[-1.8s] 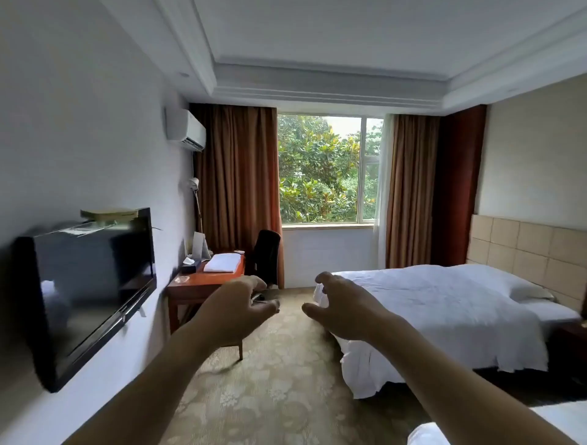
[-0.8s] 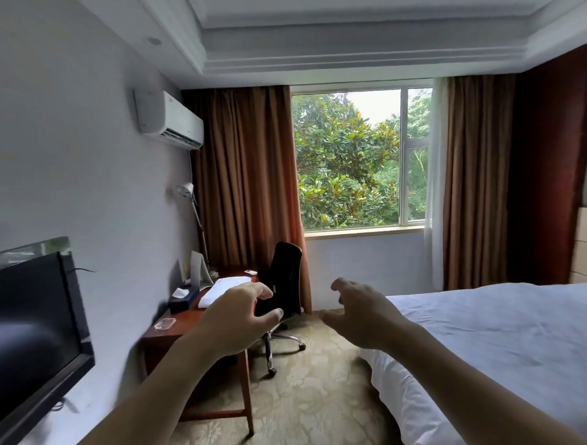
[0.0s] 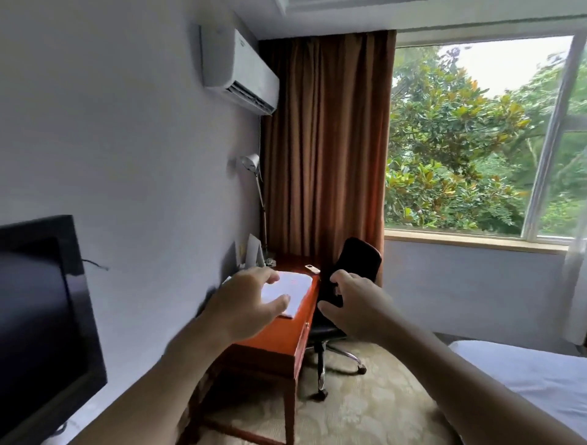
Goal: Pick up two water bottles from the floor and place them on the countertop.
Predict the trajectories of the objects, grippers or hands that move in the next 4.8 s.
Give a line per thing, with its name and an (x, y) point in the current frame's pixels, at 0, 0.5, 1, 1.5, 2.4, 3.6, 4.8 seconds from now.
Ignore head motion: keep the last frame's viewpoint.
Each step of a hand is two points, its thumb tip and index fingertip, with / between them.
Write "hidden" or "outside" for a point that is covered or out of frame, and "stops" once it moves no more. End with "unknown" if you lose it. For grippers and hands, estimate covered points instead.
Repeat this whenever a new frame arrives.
left hand: (290, 297)/(282, 279) (131, 287)/(114, 280) unknown
right hand: (316, 298)/(328, 275) (170, 270)/(173, 251) unknown

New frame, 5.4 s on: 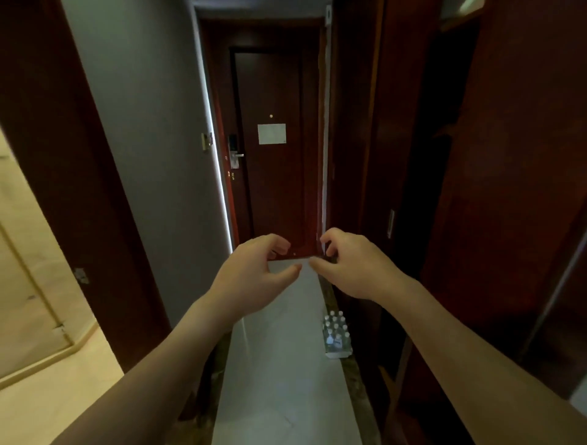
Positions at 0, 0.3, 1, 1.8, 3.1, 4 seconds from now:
clear water bottle with white cap: hidden hidden (294, 233) hidden (329, 346) (333, 188)
clear water bottle with white cap: hidden hidden (338, 340) (338, 340) (337, 344) (345, 188)
left hand: (302, 263)/(293, 243) (304, 221)/(296, 210) (300, 211)/(299, 206) (329, 249)/(329, 247) (332, 339)/(330, 333) (337, 190)/(336, 182)
right hand: (307, 256)/(318, 235) (308, 216)/(315, 204) (306, 211)/(314, 208) (338, 252)/(341, 252) (331, 341)/(338, 339) (338, 187)/(345, 181)

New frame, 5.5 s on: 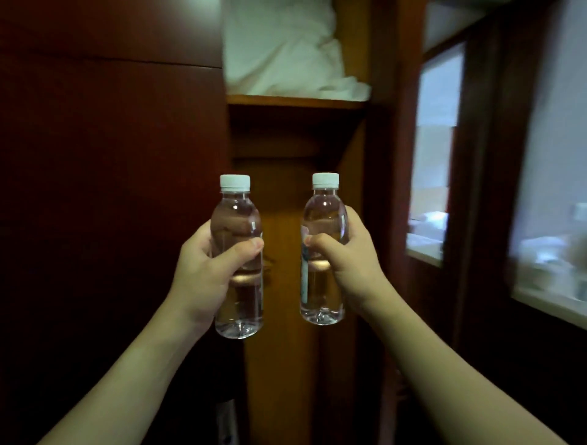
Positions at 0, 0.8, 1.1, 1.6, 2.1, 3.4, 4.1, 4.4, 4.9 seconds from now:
clear water bottle with white cap: (238, 259) outside outside outside outside outside outside outside outside
clear water bottle with white cap: (324, 250) outside outside outside outside outside outside outside outside
left hand: (264, 247)/(257, 232) outside outside outside outside outside outside outside outside
right hand: (306, 242)/(311, 215) outside outside outside outside outside outside outside outside

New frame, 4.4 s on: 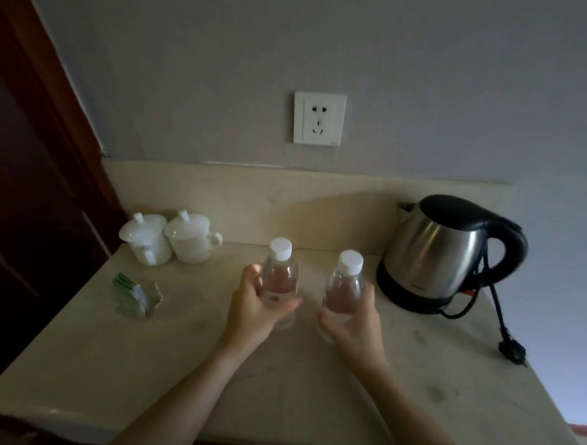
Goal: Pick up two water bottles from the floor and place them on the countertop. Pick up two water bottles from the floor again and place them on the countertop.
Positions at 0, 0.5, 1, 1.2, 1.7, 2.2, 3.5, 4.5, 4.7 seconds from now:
clear water bottle with white cap: (280, 283) (278, 278) (292, 240) (295, 229) (296, 226) (292, 222) hidden hidden hidden
clear water bottle with white cap: (342, 294) (350, 296) (334, 251) (330, 235) (325, 227) (324, 224) hidden hidden hidden
left hand: (300, 301)/(273, 277) (290, 308)/(274, 287) (295, 272)/(284, 242) (294, 262)/(287, 239) (293, 255)/(284, 234) (293, 252)/(286, 230) unknown
right hand: (318, 316)/(340, 289) (321, 324)/(351, 313) (316, 282)/(332, 264) (315, 269)/(326, 253) (309, 263)/(321, 245) (311, 263)/(318, 244) unknown

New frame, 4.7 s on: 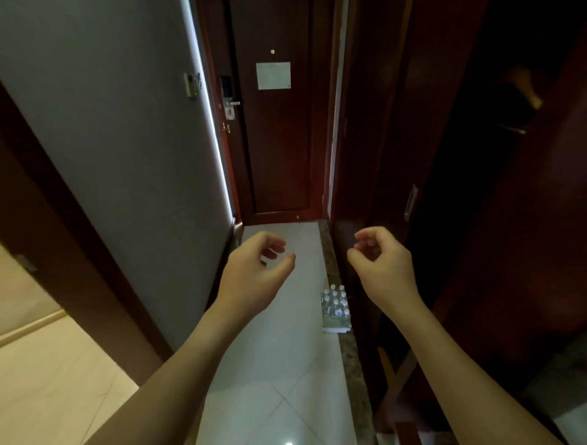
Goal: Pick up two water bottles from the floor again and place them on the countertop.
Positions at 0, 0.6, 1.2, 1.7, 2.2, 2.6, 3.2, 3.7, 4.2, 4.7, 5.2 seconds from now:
clear water bottle with white cap: hidden (327, 303) (327, 303) (327, 303) (327, 303) (326, 307) (330, 255) (345, 150) (346, 90) (354, 84) (354, 101)
clear water bottle with white cap: hidden (335, 306) (335, 306) (335, 306) (335, 306) (335, 306) (341, 263) (361, 149) (375, 86) (385, 92) (343, 127)
left hand: (292, 254)/(287, 245) (293, 184)/(292, 180) (326, 209)/(326, 204) (330, 257)/(330, 253) (329, 301)/(329, 295) (327, 310)/(328, 302) (333, 260)/(332, 252) (350, 154)/(350, 144) (354, 88)/(354, 79) (364, 80)/(366, 71) (357, 95)/(377, 81)
right hand: (349, 250)/(353, 237) (328, 192)/(331, 185) (344, 215)/(348, 213) (338, 264)/(343, 262) (328, 305)/(337, 300) (331, 305)/(338, 302) (333, 263)/(342, 262) (355, 151)/(362, 144) (370, 80)/(378, 74) (379, 84)/(392, 79) (347, 107)/(362, 99)

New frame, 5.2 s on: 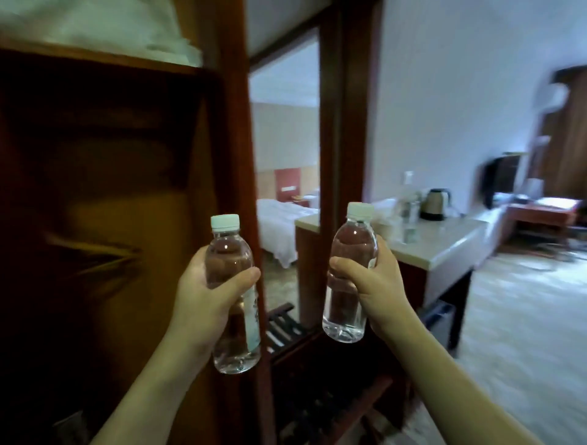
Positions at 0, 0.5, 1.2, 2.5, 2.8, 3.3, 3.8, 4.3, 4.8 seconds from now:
clear water bottle with white cap: (232, 295) (482, 264) (499, 210) (470, 190) (447, 198) (434, 218) (430, 221) (407, 215) (401, 215)
clear water bottle with white cap: (350, 273) outside (574, 215) (500, 187) (468, 192) (446, 212) (442, 216) (423, 209) (415, 208)
left hand: (259, 274)/(244, 251) (501, 251)/(496, 231) (514, 204)/(507, 197) (475, 190)/(474, 182) (454, 198)/(442, 191) (438, 219)/(430, 213) (440, 227)/(431, 225) (416, 223)/(409, 220) (408, 223)/(402, 220)
right hand: (329, 265)/(340, 243) (578, 263)/outside (562, 207)/(577, 195) (494, 186)/(496, 180) (463, 191)/(466, 185) (443, 214)/(443, 206) (447, 225)/(442, 217) (425, 216)/(426, 212) (418, 217)/(418, 212)

